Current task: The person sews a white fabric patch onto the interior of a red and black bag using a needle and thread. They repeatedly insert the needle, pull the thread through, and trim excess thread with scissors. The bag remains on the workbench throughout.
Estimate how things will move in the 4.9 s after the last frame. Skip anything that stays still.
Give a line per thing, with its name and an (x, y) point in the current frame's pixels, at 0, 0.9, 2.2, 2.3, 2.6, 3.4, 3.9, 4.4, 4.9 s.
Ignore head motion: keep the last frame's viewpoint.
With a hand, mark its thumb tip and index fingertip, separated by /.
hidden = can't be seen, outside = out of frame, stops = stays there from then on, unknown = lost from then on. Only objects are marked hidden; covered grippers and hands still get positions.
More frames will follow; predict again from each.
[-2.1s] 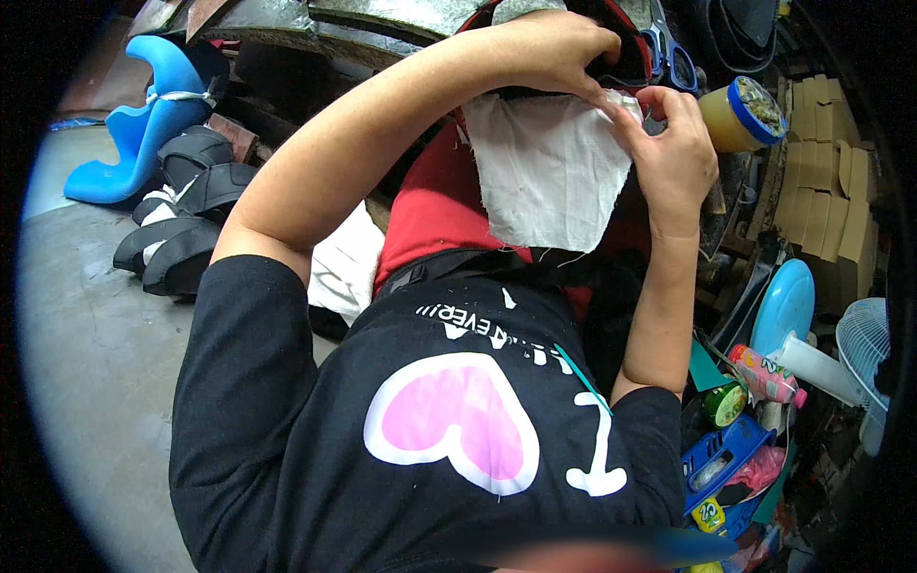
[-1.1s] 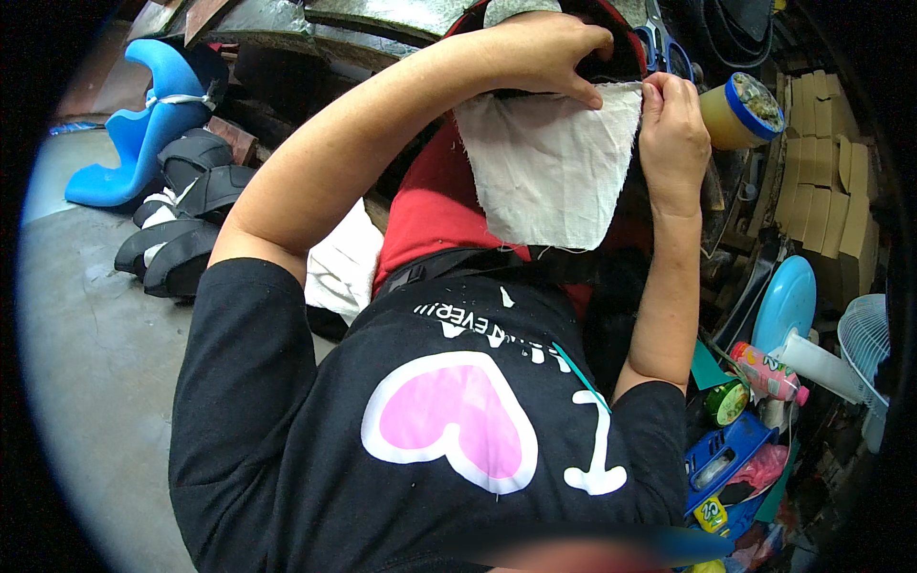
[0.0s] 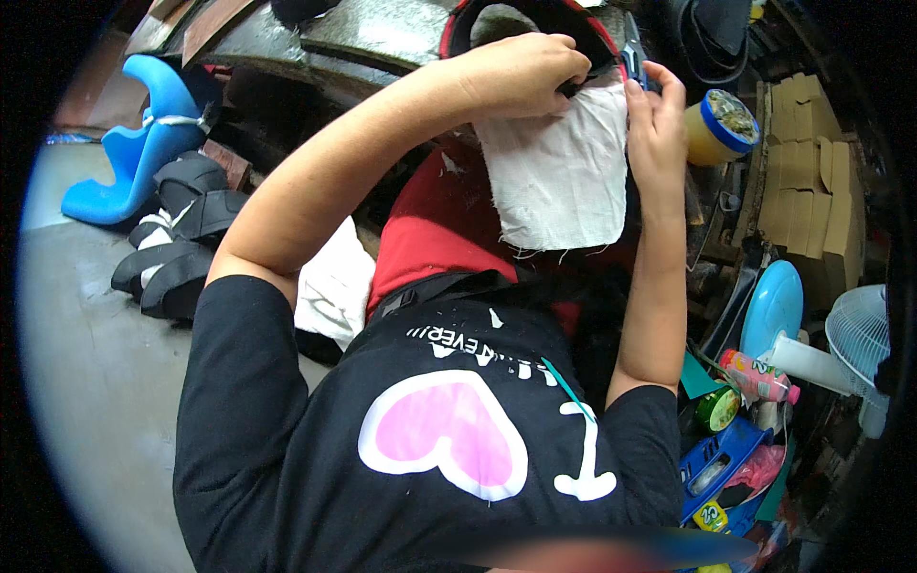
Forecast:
red and black bag with white fabric patch: (547, 115) (546, 111) (528, 103) (527, 103) (522, 106) (520, 106) (524, 103) (550, 89) (564, 101)
left hand: (563, 101)/(574, 80) (750, 135)/(746, 93) (551, 61)/(554, 52) (549, 61)/(553, 52) (555, 51)/(557, 45) (558, 45)/(560, 39) (554, 25)/(563, 27) (539, 9)/(556, 7) (546, 70)/(546, 67)
right hand: (631, 87)/(649, 71) (745, 164)/(735, 138) (578, 97)/(613, 47) (557, 100)/(584, 58) (527, 114)/(562, 77) (539, 103)/(570, 62) (555, 106)/(576, 73) (618, 72)/(680, 28) (635, 86)/(683, 48)

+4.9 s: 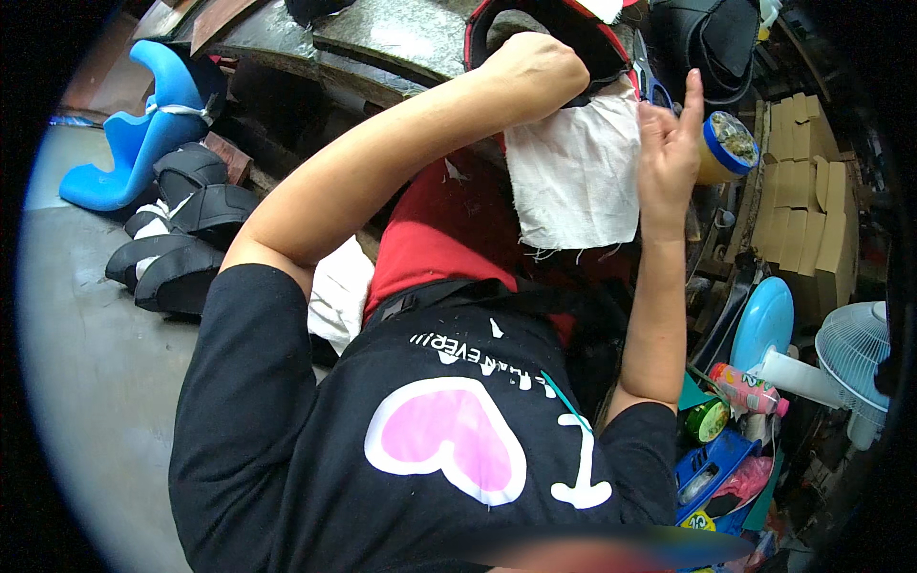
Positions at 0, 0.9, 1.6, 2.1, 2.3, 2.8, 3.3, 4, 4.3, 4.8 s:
red and black bag with white fabric patch: (570, 115) (562, 115) (579, 99) (573, 90) (556, 93) (567, 97) (569, 109) (572, 112) (570, 113) (582, 105)
blue-handled scissors: (649, 80) (649, 80) (649, 80) (649, 80) (649, 80) (719, 69) (599, 202) (592, 200) (588, 195) (667, 81)
left hand: (555, 83)/(555, 80) (571, 19)/(564, 15) (542, 71)/(548, 55) (508, 3)/outside (479, 34)/(498, 5) (460, 15)/outside (488, 54)/outside (490, 54)/(517, 1) (486, 52)/outside (487, 43)/outside
right hand: (642, 104)/(690, 70) (648, 63)/(667, 44) (645, 86)/(682, 26) (638, 102)/(657, 52) (643, 89)/(654, 48) (709, 101)/(721, 66) (595, 249)/(633, 203) (594, 235)/(615, 194) (589, 227)/(607, 183) (679, 85)/(691, 70)

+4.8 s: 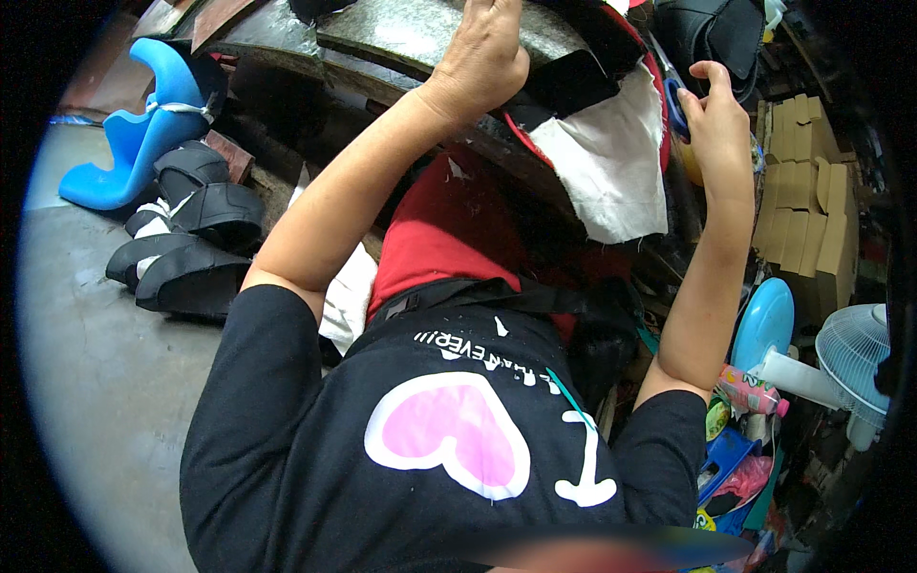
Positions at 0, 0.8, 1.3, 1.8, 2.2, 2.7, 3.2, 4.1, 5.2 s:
red and black bag with white fabric patch: (587, 106) (577, 101) (577, 100) (572, 101) (580, 118) (596, 83) (596, 83) (572, 101) (575, 97)
left hand: (494, 43)/outside (529, 95)/(550, 81) (545, 105)/(533, 92) (541, 102)/(529, 89) (592, 108)/(586, 89) (740, 167)/(746, 125) (747, 157)/(738, 111) (534, 112)/(523, 95) (520, 96)/(528, 94)
right hand: (685, 87)/(697, 72) (597, 114)/(599, 78) (598, 121)/(593, 87) (600, 126)/(592, 91) (661, 174)/(655, 150) (770, 221)/(770, 198) (751, 189)/(744, 164) (594, 139)/(579, 108) (527, 150)/(543, 122)

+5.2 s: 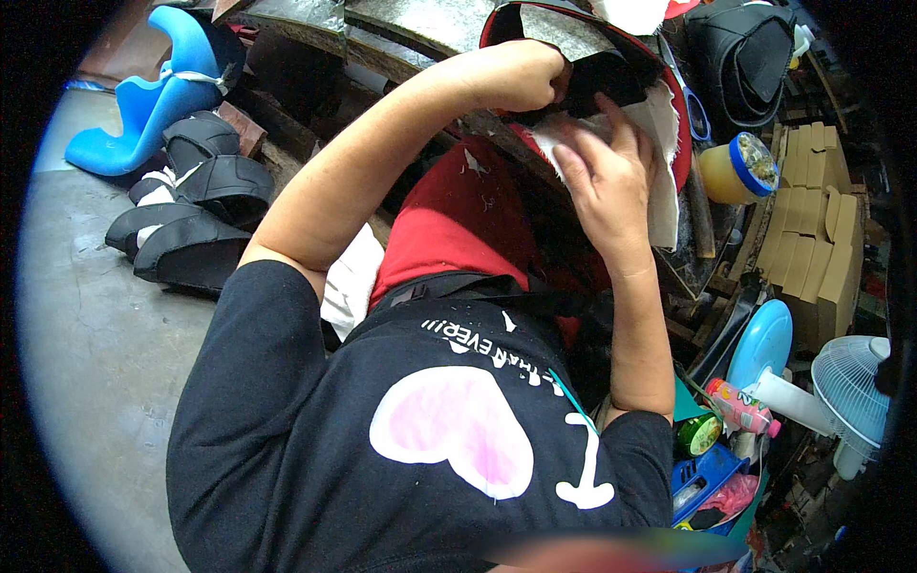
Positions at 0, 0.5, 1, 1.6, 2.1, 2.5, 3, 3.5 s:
red and black bag with white fabric patch: (602, 100) (598, 103) (601, 99) (585, 108) (685, 77) (632, 19) outside outside
left hand: (547, 93)/(554, 93) (554, 95)/(557, 89) (554, 94)/(556, 88) (561, 104)/(553, 96) (552, 68)/(532, 12) (600, 84)/(580, 24) outside outside
right hand: (551, 148)/(568, 122) (508, 172)/(523, 137) (514, 171)/(535, 123) (624, 149)/(675, 91) (725, 143)/(777, 109) (682, 77)/(753, 73) (664, 80)/(731, 69) (670, 133)/(798, 117)

